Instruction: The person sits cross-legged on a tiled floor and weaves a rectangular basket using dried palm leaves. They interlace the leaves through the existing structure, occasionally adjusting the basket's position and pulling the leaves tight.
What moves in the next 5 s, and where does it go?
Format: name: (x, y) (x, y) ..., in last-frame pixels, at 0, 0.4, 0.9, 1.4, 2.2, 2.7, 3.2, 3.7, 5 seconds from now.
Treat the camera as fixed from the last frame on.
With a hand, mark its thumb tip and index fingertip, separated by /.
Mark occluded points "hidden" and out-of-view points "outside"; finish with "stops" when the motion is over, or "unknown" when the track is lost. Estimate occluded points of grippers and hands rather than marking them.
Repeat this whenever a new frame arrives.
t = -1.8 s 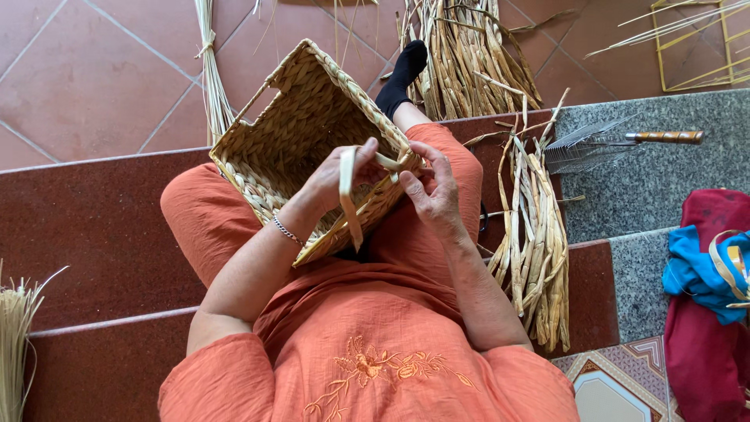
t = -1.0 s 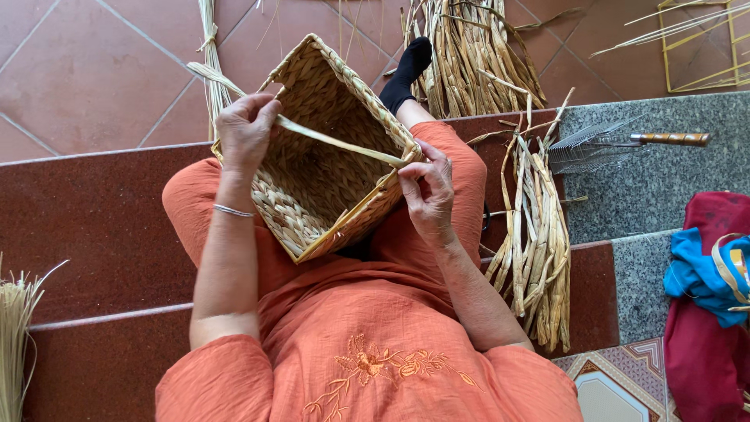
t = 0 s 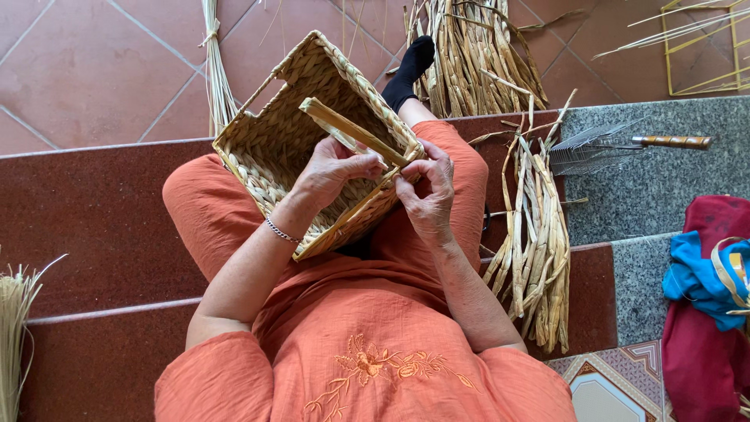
dried palm leaf strip: (337, 123) (343, 118) (346, 118) (368, 145) (439, 236) (406, 216) (411, 213) (429, 220) (309, 120)
left hand: (372, 159)/(374, 146) (385, 167)/(386, 144) (382, 163)/(387, 155) (389, 170)/(395, 163) (392, 177)/(392, 167) (394, 176)/(388, 174) (407, 173)/(402, 162) (399, 187)/(394, 173) (276, 98)/(264, 76)
right hand: (397, 177)/(405, 174) (397, 177)/(404, 175) (391, 186)/(403, 175) (415, 205)/(421, 207) (459, 252)/(468, 223) (405, 224)/(411, 233) (414, 224)/(415, 233) (443, 225)/(437, 235) (402, 179)/(421, 138)

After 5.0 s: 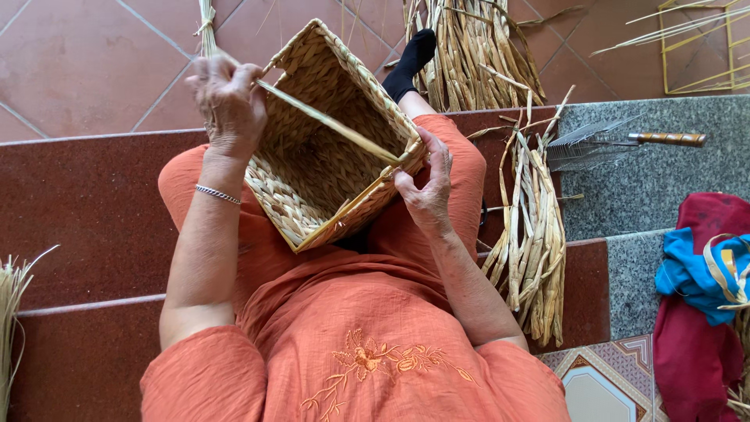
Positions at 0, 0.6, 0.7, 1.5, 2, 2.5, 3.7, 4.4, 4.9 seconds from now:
dried palm leaf strip: (307, 111) (359, 128) (365, 125) (388, 158) (415, 230) (402, 232) (340, 182) (375, 213) (384, 227)
left hand: (274, 88)/(262, 65) (383, 161)/(385, 148) (386, 162)/(386, 146) (382, 165)/(387, 145) (390, 170)/(393, 163) (389, 182)/(388, 153) (355, 190)/(354, 188) (353, 176)/(343, 181) (370, 190)/(373, 175)
right hand: (400, 172)/(420, 132) (398, 172)/(424, 143) (397, 172)/(415, 162) (417, 214)/(421, 220) (441, 288)/(442, 281) (397, 217)/(401, 217) (378, 212)/(373, 193) (391, 202)/(390, 214) (387, 218)/(396, 238)

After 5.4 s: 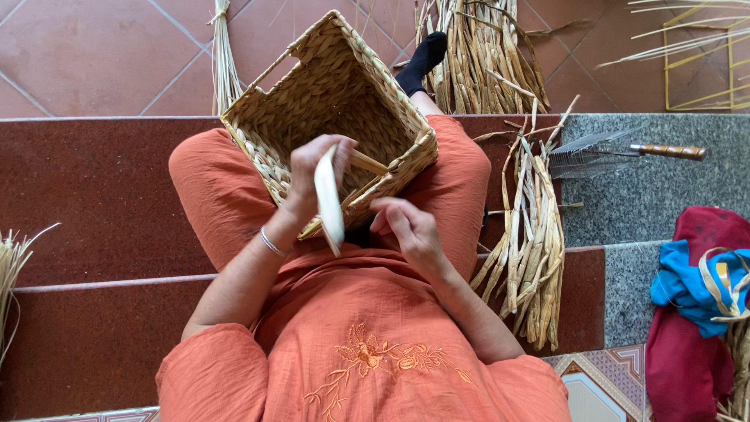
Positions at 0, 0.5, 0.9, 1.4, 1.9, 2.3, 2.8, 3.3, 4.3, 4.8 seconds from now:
dried palm leaf strip: (328, 193) (362, 201) (360, 223) (331, 172) (379, 191) (391, 175) (370, 172) (320, 188) (376, 164) (375, 203)
left hand: (353, 140)/(353, 141) (349, 165)/(333, 165) (373, 220)/(374, 193) (339, 178)/(322, 180) (351, 207)/(348, 195) (358, 163)/(355, 165) (345, 168)/(347, 166) (342, 148)/(351, 140) (367, 155)/(361, 145) (364, 149)/(359, 148)
right hand: (389, 207)/(373, 202) (371, 205)/(376, 211) (337, 275)/(356, 268) (370, 187)/(362, 175) (379, 205)/(388, 209) (379, 184)/(395, 195) (358, 197)/(378, 208) (353, 202)/(368, 217) (376, 181)/(390, 188) (369, 192)/(380, 201)

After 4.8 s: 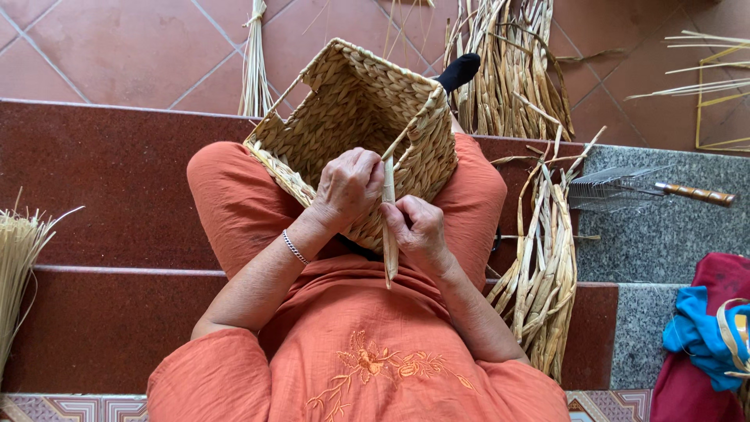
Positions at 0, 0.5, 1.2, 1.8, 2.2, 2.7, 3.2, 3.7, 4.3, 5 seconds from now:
dried palm leaf strip: (389, 217) (337, 187) (372, 174) (382, 175) (379, 198) (343, 168) (332, 163) (352, 164) (357, 164) (364, 165)
left hand: (383, 163)/(378, 161) (360, 159)/(366, 149) (361, 163)/(352, 129) (372, 181)/(367, 172) (370, 177)/(362, 175) (359, 167)/(365, 167) (326, 159)/(271, 115) (321, 157)/(323, 158) (355, 176)/(357, 161) (361, 173)/(364, 154)
right hand: (384, 205)/(394, 215) (384, 193)/(381, 210) (385, 172)/(379, 167) (384, 186)/(391, 183) (367, 207)/(386, 219) (391, 169)/(394, 170) (371, 162)/(375, 168) (370, 183)/(370, 169) (368, 184)/(384, 170) (370, 188)/(374, 185)

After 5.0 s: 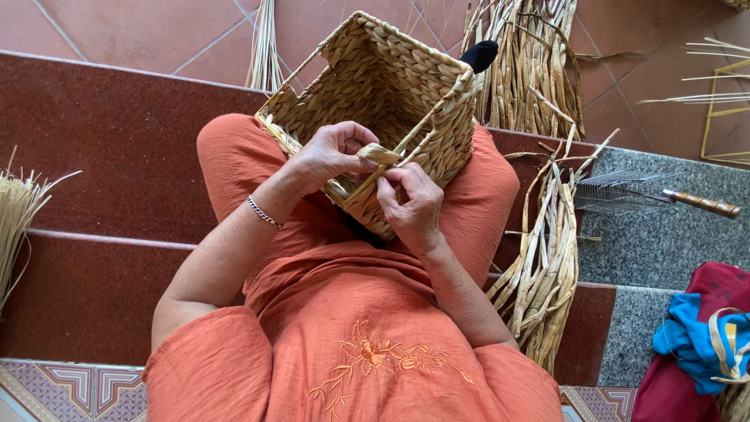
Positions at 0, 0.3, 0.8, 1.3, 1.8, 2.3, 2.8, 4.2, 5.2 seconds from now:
dried palm leaf strip: (377, 155) (397, 185) (387, 187) (384, 191) (356, 198) (363, 166) (369, 163) (375, 168) (377, 195)
left hand: (374, 163)/(377, 143) (366, 167)/(380, 149) (384, 175)/(380, 148) (384, 170)/(381, 162) (377, 179)/(380, 164) (347, 173)/(343, 167) (361, 164)/(366, 157) (365, 181)/(372, 151) (377, 185)/(378, 165)
right hand: (383, 179)/(387, 177) (422, 209)/(421, 210) (388, 198)/(386, 210) (376, 217)/(380, 227) (384, 192)/(388, 202) (380, 184)/(398, 169) (377, 184)/(390, 179) (380, 189)/(384, 191) (377, 211)/(375, 219)

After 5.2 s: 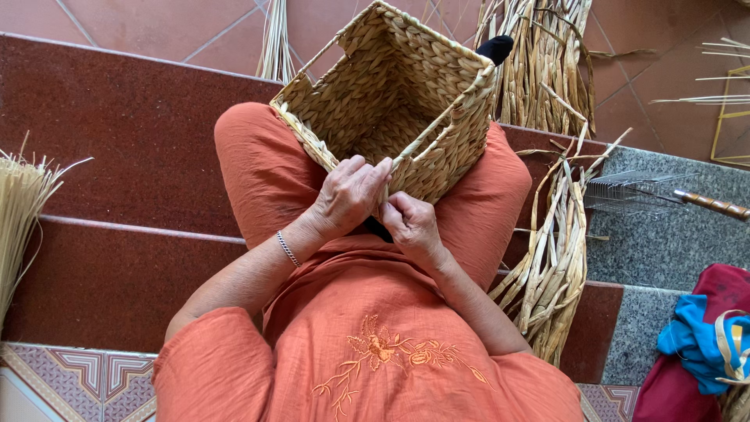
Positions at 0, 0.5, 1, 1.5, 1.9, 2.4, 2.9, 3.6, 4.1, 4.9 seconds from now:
woven rectangular basket: (386, 109) (385, 107) (383, 108) (387, 105) (389, 103) (387, 104) (390, 102) (388, 109) (386, 113) (404, 85)
dried palm leaf strip: (386, 188) (387, 177) (378, 167) (376, 170) (376, 169) (376, 172) (378, 186) (376, 181) (373, 183) (384, 125)
left hand: (386, 177)/(389, 156) (376, 204)/(386, 175) (371, 171)/(372, 160) (360, 176)/(359, 169) (359, 169)/(367, 160) (367, 175)/(372, 170) (375, 182)/(371, 179) (371, 188)/(370, 175) (368, 185)/(369, 179) (379, 122)/(376, 125)
right hand: (385, 203)/(383, 212) (385, 199)/(387, 205) (385, 172)/(388, 147) (377, 188)/(400, 138) (378, 189)/(406, 145) (373, 190)/(382, 179) (375, 202)/(375, 199) (404, 179)/(417, 168) (388, 173)/(405, 162) (388, 188)/(433, 135)

